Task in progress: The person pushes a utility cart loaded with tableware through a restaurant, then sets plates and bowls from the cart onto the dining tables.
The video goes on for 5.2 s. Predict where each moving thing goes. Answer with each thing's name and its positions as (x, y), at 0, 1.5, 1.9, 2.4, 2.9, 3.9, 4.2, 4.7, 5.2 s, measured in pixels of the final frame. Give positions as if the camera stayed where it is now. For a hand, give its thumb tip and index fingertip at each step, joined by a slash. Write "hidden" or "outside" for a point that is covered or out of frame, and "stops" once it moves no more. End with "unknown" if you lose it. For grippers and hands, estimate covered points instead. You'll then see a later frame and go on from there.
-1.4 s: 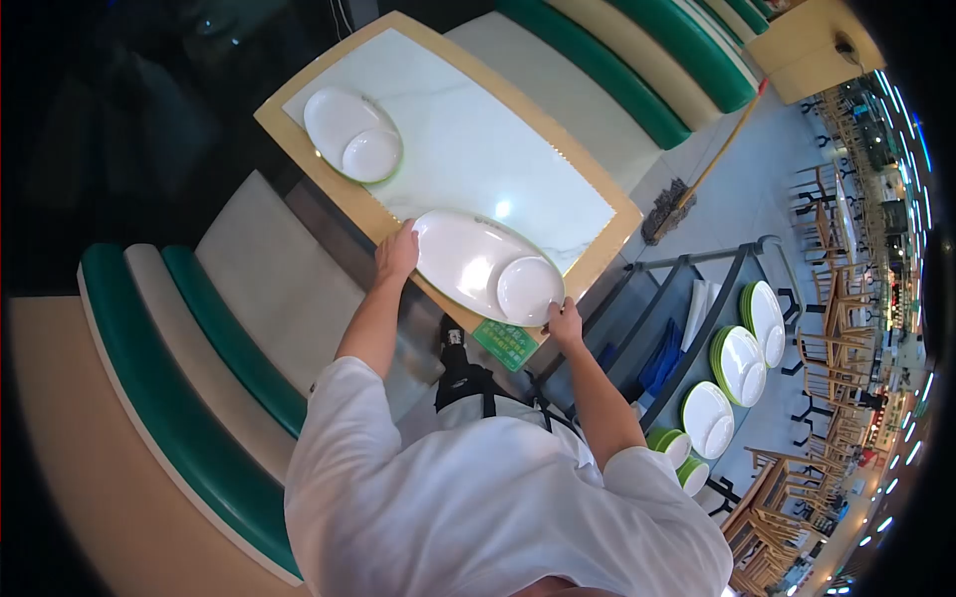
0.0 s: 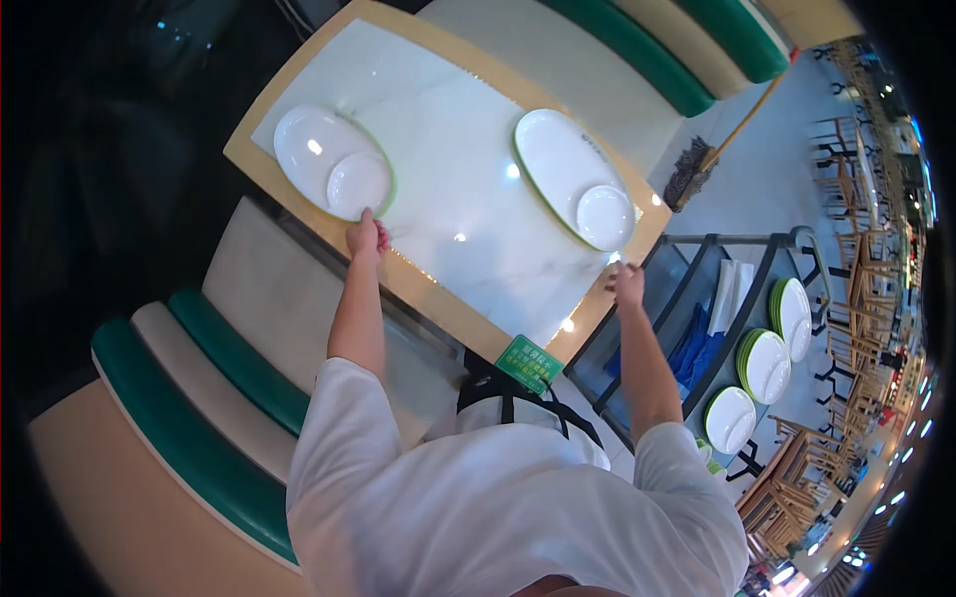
white and green oval plate: (333, 163) (403, 74) stops
white and green oval plate: (729, 419) (729, 419) (729, 419) (729, 419) (717, 399) (782, 443) (657, 404) (483, 312) (491, 284)
left hand: (368, 207)/(378, 224) (428, 119)/(434, 121) (419, 117)/(432, 126) (581, 299)/(580, 299) (725, 405)/(714, 387) (740, 462)/(744, 416) (558, 414)/(548, 367) (424, 296)/(411, 275) (440, 245)/(425, 229)
right hand: (616, 260)/(622, 265) (597, 446)/(597, 445) (605, 445)/(603, 445) (738, 469)/(743, 458) (748, 432)/(752, 430) (799, 491)/(809, 482) (726, 477)/(741, 464) (550, 358)/(561, 352) (549, 335)/(557, 335)

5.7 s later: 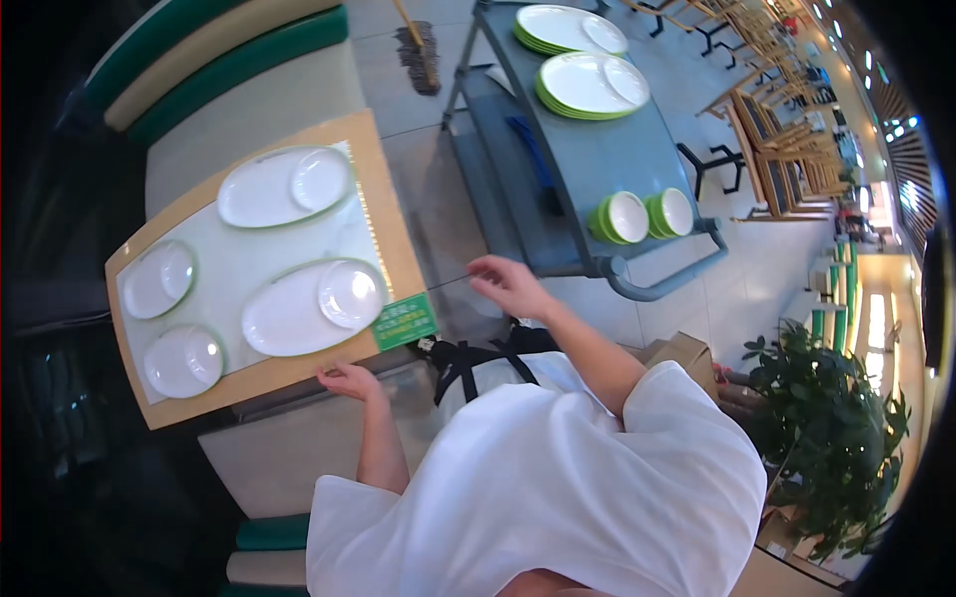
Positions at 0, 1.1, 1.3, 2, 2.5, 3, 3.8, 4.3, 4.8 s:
small green and white bowl: (624, 218) (660, 212) (544, 281) (340, 303) (346, 297) stops
small green and white bowl: (605, 222) (605, 222) (605, 222) (605, 222) (605, 222) (605, 222) (620, 219) (617, 182) (531, 228)
small green and white bowl: (674, 212) (674, 212) (674, 212) (674, 212) (674, 212) (673, 211) (653, 203) (656, 203) (660, 207)
left hand: (337, 356)/(318, 362) (576, 299)/(551, 283) (522, 315)/(488, 285) (371, 394)/(373, 389) (361, 373)/(361, 367) (575, 272)/(563, 245) (633, 249)/(633, 201) (629, 210)/(620, 155) (546, 251)/(523, 205)
right hand: (476, 282)/(475, 266) (666, 243)/(664, 180) (565, 307)/(533, 254) (360, 331)/(320, 292) (375, 318)/(371, 249) (668, 225)/(704, 205) (662, 224)/(680, 183) stops

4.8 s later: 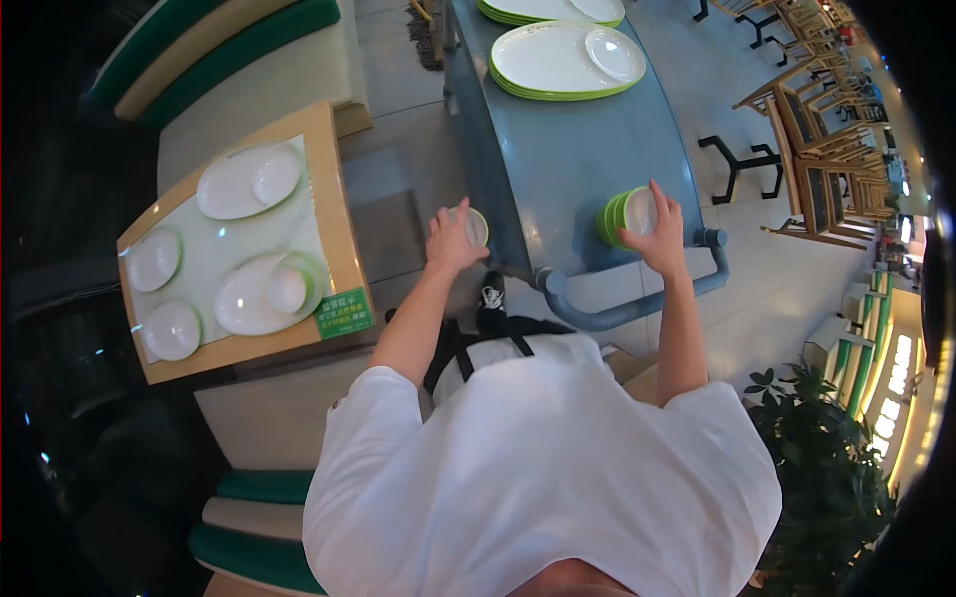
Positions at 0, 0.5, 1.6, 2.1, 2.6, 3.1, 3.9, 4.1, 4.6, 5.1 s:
small green and white bowl: (471, 228) hidden (514, 220) stops
small green and white bowl: (638, 212) (642, 223) (526, 175) (257, 181) (266, 173) stops
small green and white bowl: (620, 218) (620, 218) (620, 218) (620, 218) (620, 218) (620, 218) (693, 223) (727, 246) (567, 181) (187, 331)
small green and white bowl: (606, 224) (606, 224) (606, 224) (606, 224) (606, 224) (606, 224) (606, 224) (629, 222) (377, 226) (157, 275)
left hand: (485, 255)/(464, 201) (517, 223)/(519, 213) (385, 327)/(368, 310) (308, 381)/(304, 376) (394, 475)/(394, 478) (284, 366)/(286, 366) (620, 261)/(625, 199) (633, 255)/(653, 194) (396, 257)/(323, 224) (162, 277)/(135, 285)
right hand: (622, 232)/(655, 182) (620, 235)/(651, 181) (499, 236)/(505, 127) (251, 212)/(247, 159) (256, 196)/(260, 144) (406, 196)/(433, 114) (673, 244)/(697, 198) (708, 258)/(739, 217) (573, 199)/(588, 130) (235, 331)/(205, 294)

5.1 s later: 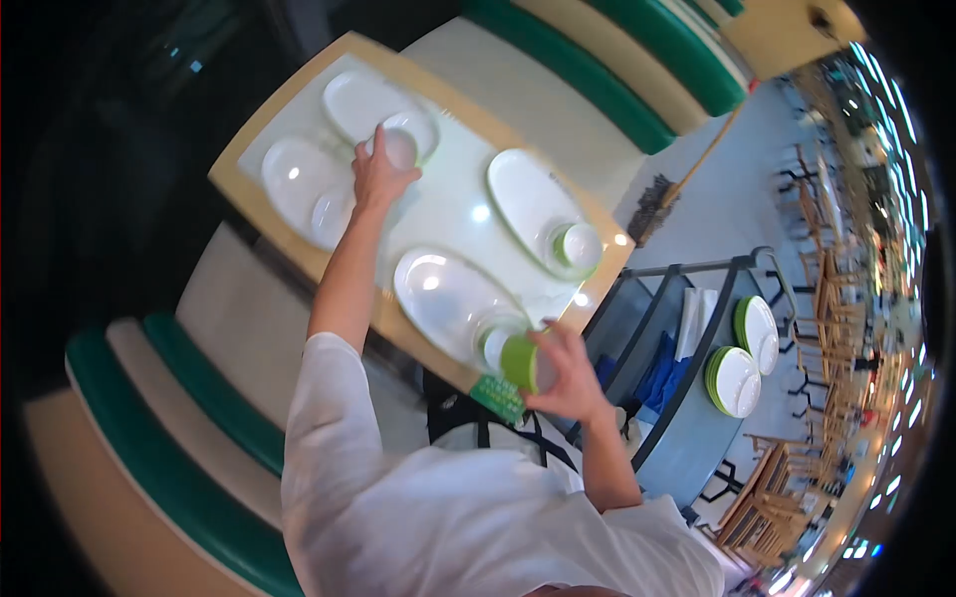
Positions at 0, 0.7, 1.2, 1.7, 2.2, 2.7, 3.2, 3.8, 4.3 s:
small green and white bowl: (527, 364) (553, 336) (535, 325) (438, 331) (354, 260) (334, 214) stops
small green and white bowl: (396, 149) (413, 130) (405, 130) stops
gray utility cart: (702, 381) (702, 381) (702, 381) (702, 381) (702, 381) (702, 381) (702, 381) (702, 381) (688, 404)
left hand: (417, 174)/(377, 126) (427, 139)/(404, 98) (466, 153)/(438, 110) (448, 332)/(443, 307) (337, 269)/(338, 261) (323, 226)/(320, 222) (320, 218)/(316, 220) (608, 462)/(615, 444) (647, 532)/(661, 533)
right hand: (530, 392)/(539, 332) (540, 365)/(564, 305) (525, 359)/(545, 295) (448, 366)/(431, 303) (456, 342)/(468, 291) (561, 437)/(570, 433) (548, 508)/(545, 509) (661, 545)/(658, 542) (677, 531)/(677, 530)

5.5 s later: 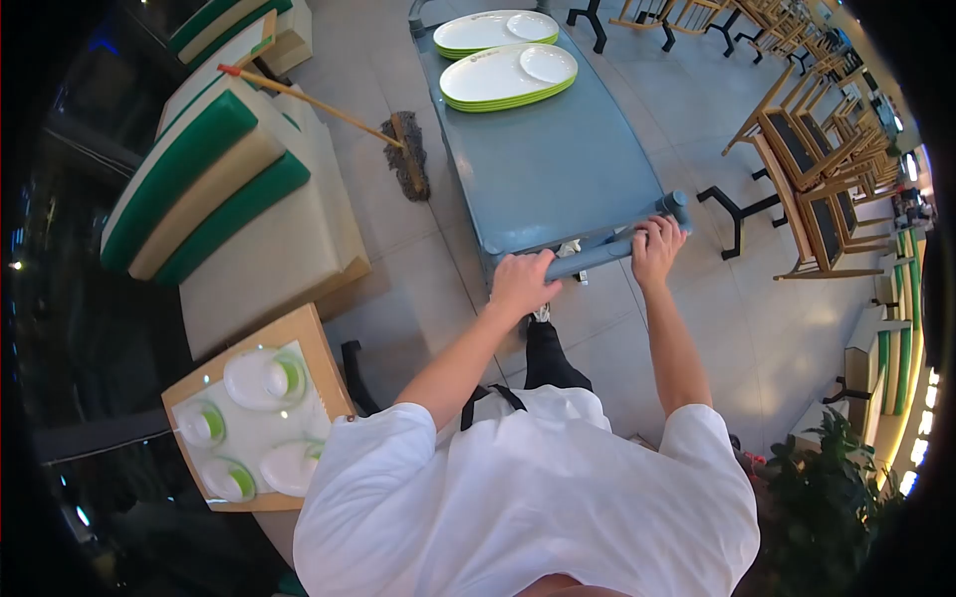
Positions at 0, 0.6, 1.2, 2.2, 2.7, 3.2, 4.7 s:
gray utility cart: (538, 134) (485, 55) (451, 14) outside outside outside outside
stack of green oval plates: (508, 84) (508, 84) (508, 84) (508, 84) (508, 84) (508, 84) outside
white and green oval plate: (508, 73) (508, 73) (508, 73) (508, 73) (508, 73) (508, 73) outside
left hand: (557, 282)/(549, 264) (501, 109)/(487, 89) (466, 32)/(455, 14) outside outside outside outside
right hand: (640, 231)/(640, 228) (561, 81)/(564, 74) (508, 14)/(513, 5) outside outside outside outside

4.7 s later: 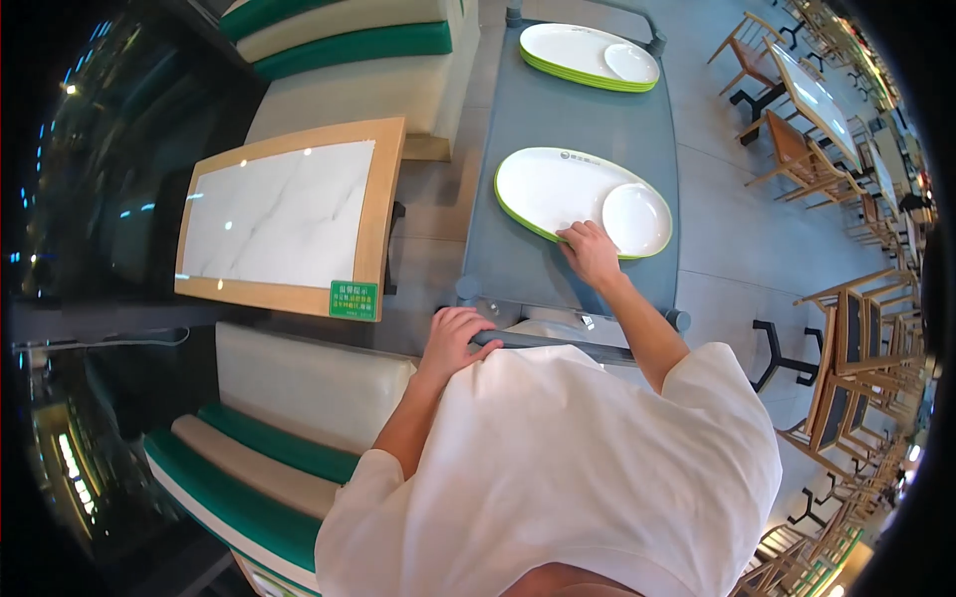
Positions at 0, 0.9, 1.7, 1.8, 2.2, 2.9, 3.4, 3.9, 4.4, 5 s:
white and green oval plate: (584, 200) (574, 200) (433, 167) (376, 180) (288, 235) (294, 249) (301, 259) (290, 258) (239, 246) (219, 243)
left hand: (495, 342)/(488, 325) (491, 195)/(482, 165) (269, 304)/(239, 279) (208, 517)/(164, 481) unknown
right hand: (565, 245)/(562, 237) (652, 222)/(657, 220) (565, 154)/(556, 153) (500, 154)/(495, 154) (345, 207)/(350, 204) (341, 234)/(351, 227) (346, 251)/(356, 246) (332, 253)/(344, 246) (271, 243)/(280, 230) (246, 262)/(255, 242)

